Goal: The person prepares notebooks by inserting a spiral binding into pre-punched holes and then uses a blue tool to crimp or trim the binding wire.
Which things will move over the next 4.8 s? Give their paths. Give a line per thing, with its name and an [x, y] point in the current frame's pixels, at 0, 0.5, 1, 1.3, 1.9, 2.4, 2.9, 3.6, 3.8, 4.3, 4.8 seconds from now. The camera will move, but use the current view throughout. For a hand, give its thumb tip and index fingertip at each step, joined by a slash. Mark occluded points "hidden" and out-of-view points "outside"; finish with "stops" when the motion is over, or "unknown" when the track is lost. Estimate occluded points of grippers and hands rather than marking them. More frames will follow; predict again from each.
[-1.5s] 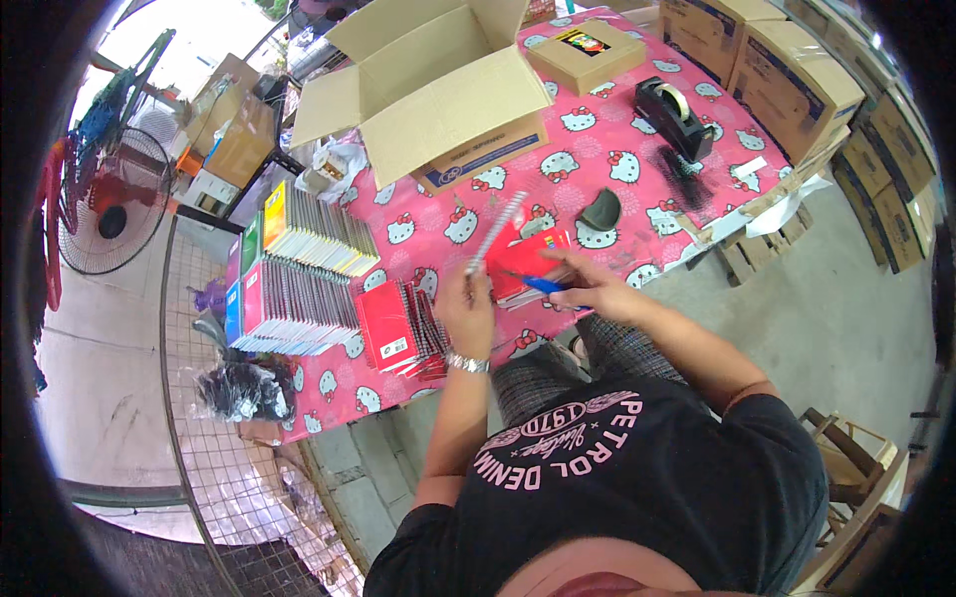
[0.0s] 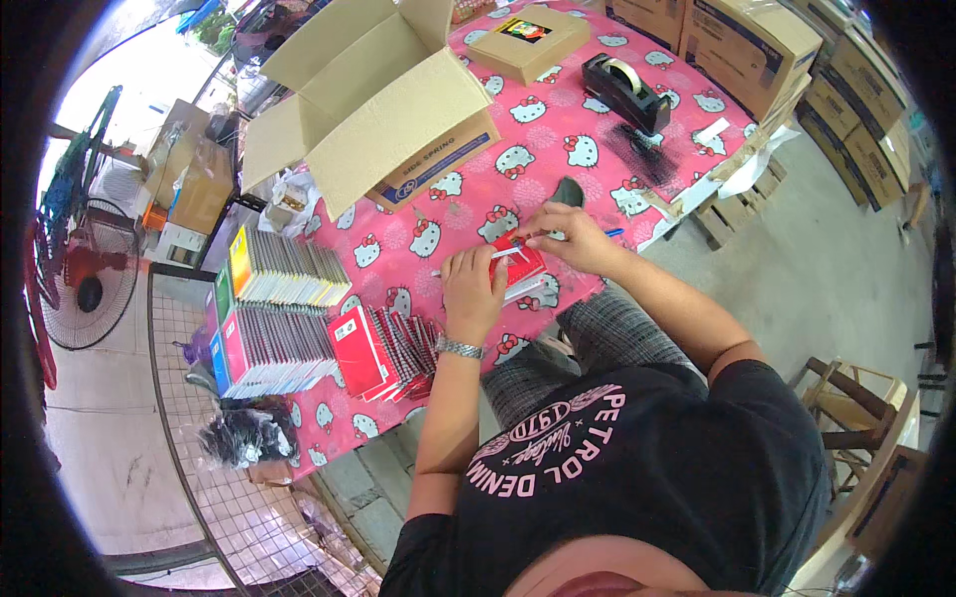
blue-handled pliers: [609, 234] [609, 234] [609, 234] [609, 234] [609, 234] [609, 234] [609, 234] [597, 249] [595, 250] [572, 275] [482, 313]
dark green curved pad: [568, 194] [568, 194] [568, 194] [549, 206] [514, 235] [497, 227] [562, 193] stops
black spiral binding coil: [515, 242] [519, 243] [524, 256] [490, 258] [495, 254] [492, 255] [488, 240] stops
left hand: [503, 261]/[491, 251] [501, 258]/[493, 246] [515, 264]/[509, 251] [509, 264]/[492, 254] [521, 264]/[496, 249] [483, 267]/[463, 250] [474, 252]/[461, 243] [472, 257]/[466, 250] [466, 262]/[461, 256] [471, 260]/[461, 255] [469, 274]/[466, 262]
right hand: [534, 245]/[520, 234] [532, 257]/[522, 246] [534, 239]/[518, 219] [545, 226]/[535, 207] [533, 243]/[514, 235] [506, 225]/[480, 227] [560, 208]/[559, 176] [603, 260]/[596, 237] [606, 263]/[607, 245] [588, 246]/[584, 252] [507, 302]/[500, 267]

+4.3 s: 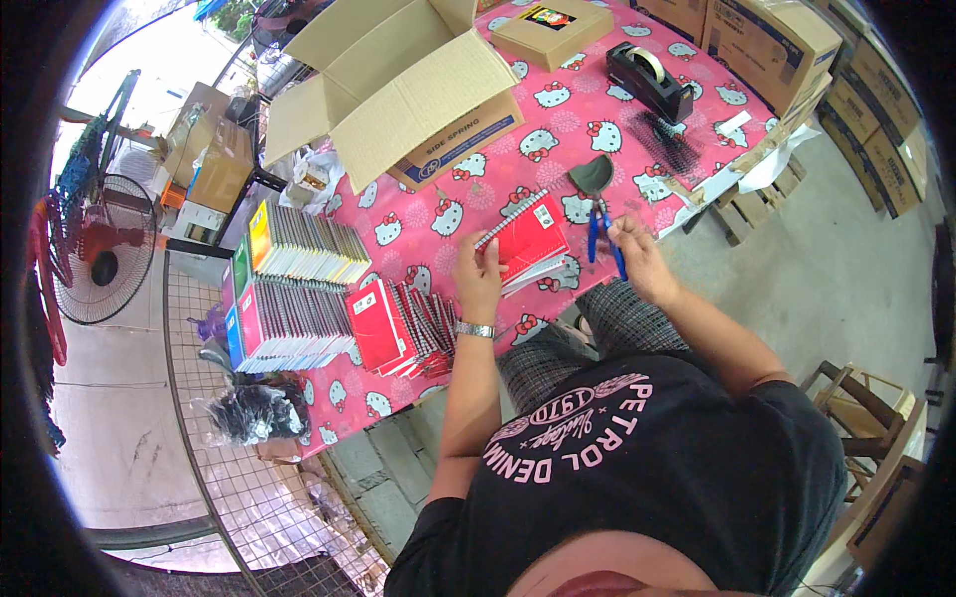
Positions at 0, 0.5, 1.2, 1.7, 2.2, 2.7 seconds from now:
blue-handled pliers: [602, 231] [513, 264] [615, 230] [637, 219] stops
red notebook: [524, 236] [522, 224] [361, 308] [374, 325] stops
black spiral binding coil: [512, 218] [513, 218] [363, 301] [397, 320] stops
black spiral binding coil: hidden hidden hidden hidden [653, 125] [553, 214]
left hand: [494, 238]/[484, 232] [492, 252]/[489, 240] [336, 280]/[338, 269] [537, 264]/[529, 242] [529, 273]/[531, 251] [510, 240]/[508, 222]
right hand: [611, 228]/[607, 235] [528, 279]/[523, 244] [626, 245]/[617, 220] [652, 141]/[654, 131] [652, 144]/[643, 130] [559, 222]/[547, 211]

